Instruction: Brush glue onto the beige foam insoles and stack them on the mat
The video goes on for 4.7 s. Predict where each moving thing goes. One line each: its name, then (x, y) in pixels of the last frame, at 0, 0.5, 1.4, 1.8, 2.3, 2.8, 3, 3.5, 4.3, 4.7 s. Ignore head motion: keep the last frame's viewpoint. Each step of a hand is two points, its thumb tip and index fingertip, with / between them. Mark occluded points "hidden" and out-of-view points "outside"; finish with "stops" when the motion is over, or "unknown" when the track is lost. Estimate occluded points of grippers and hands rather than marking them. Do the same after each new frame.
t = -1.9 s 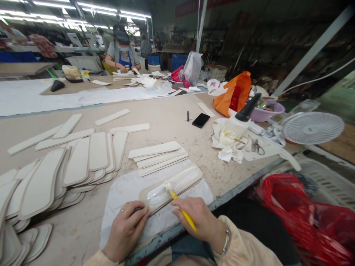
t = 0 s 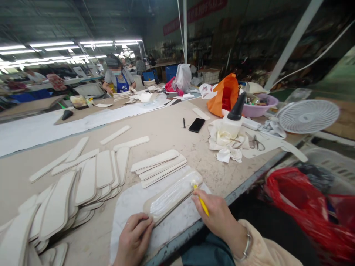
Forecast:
yellow glue brush: (201, 199) (221, 185) (217, 182) (215, 182) (213, 181) (210, 180) (210, 179) (207, 178) (175, 148) (185, 142)
left hand: (151, 225)/(155, 221) (138, 189)/(139, 186) unknown
right hand: (196, 200)/(192, 195) (215, 186)/(210, 179) (212, 183)/(208, 176) (209, 184)/(205, 177) (209, 183)/(204, 177) (206, 183)/(201, 176) (206, 183)/(201, 175) (201, 180)/(198, 176) (166, 158)/(169, 149) (179, 150)/(181, 142)

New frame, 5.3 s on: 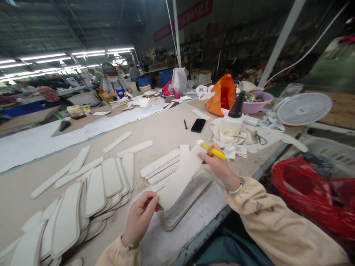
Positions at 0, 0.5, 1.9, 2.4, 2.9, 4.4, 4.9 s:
yellow glue brush: (212, 150) (254, 150) (213, 170) (214, 171) (214, 171) (198, 188) (209, 176)
white foam insert: (180, 178) (230, 182) (186, 191) (186, 192) (186, 194) (182, 198) (182, 197)
white foam insert: (184, 154) (187, 162) (178, 160) stops
left hand: (157, 197)/(160, 200) (176, 179)/(187, 169) (150, 224)/(153, 216) (157, 232)/(167, 220) (159, 230)/(168, 218) unknown
right hand: (201, 153)/(210, 150) (240, 146)/(248, 145) (202, 174)/(210, 171) (202, 174)/(210, 173) (204, 175)/(210, 173) (194, 200)/(194, 195) (203, 186)/(204, 180)

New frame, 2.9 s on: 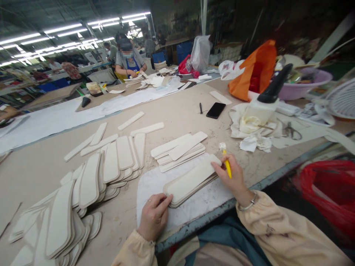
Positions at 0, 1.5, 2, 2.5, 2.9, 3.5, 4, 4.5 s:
yellow glue brush: (226, 161) (205, 175) (219, 165) (226, 162) (224, 161) (244, 157) (259, 153) (259, 154)
beige foam insole: (192, 185) (192, 185) (192, 185) (192, 185) (192, 185) (202, 182) (228, 200) (227, 203)
white foam insert: (192, 179) (187, 181) (188, 181) (189, 180) (189, 180) (197, 179) (221, 195) (220, 199)
right hand: (214, 163)/(222, 163) (200, 186)/(201, 181) (211, 174)/(213, 168) (217, 166)/(221, 163) (217, 167)/(219, 161) (229, 162)/(237, 159) (241, 158)/(251, 155) (242, 158)/(251, 155)

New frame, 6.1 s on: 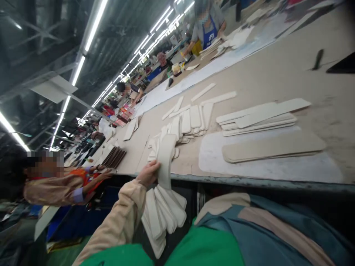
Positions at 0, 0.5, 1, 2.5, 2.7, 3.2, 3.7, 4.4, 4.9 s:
yellow glue brush: hidden outside outside (287, 153) (250, 163) (269, 149) (269, 146) (351, 141) (256, 164)

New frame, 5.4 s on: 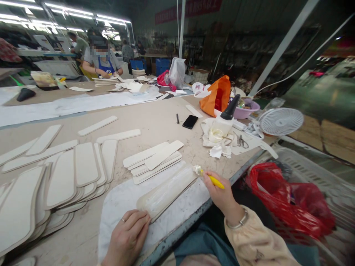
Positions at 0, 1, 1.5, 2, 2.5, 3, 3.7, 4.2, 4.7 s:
yellow glue brush: (210, 177) (212, 187) (223, 179) (226, 173) (225, 173) (203, 168) (199, 168) (197, 166) (197, 166)
white foam insert: (164, 154) (164, 154) (163, 155) (162, 156) (183, 198) (172, 187) (171, 187) (168, 190) (168, 190)
left hand: (146, 222)/(153, 218) (146, 216)/(149, 213) (151, 170)/(148, 163) (151, 161)/(149, 163) (163, 216)/(160, 228) (143, 205)/(143, 204) (142, 222)/(150, 209) stops
right hand: (204, 178)/(202, 176) (206, 186)/(200, 184) (219, 179)/(214, 175) (221, 175)/(218, 169) (215, 177)/(220, 173) (191, 171)/(199, 171) (188, 170)/(196, 170) (188, 169)/(193, 168) (191, 170)/(191, 168)

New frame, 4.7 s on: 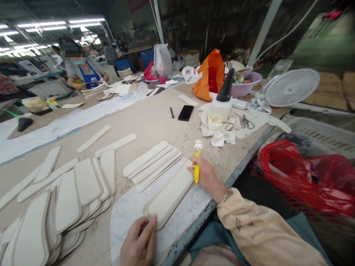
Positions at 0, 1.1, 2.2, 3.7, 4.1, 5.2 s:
yellow glue brush: (197, 162) (202, 165) (216, 149) hidden hidden (254, 126)
white foam insert: (172, 191) (174, 190) (198, 199) hidden outside (52, 208)
beige foam insole: (170, 195) (170, 195) (195, 200) hidden outside (54, 210)
right hand: (192, 167)/(192, 165) (194, 170)/(196, 167) (202, 154)/(210, 149) unknown

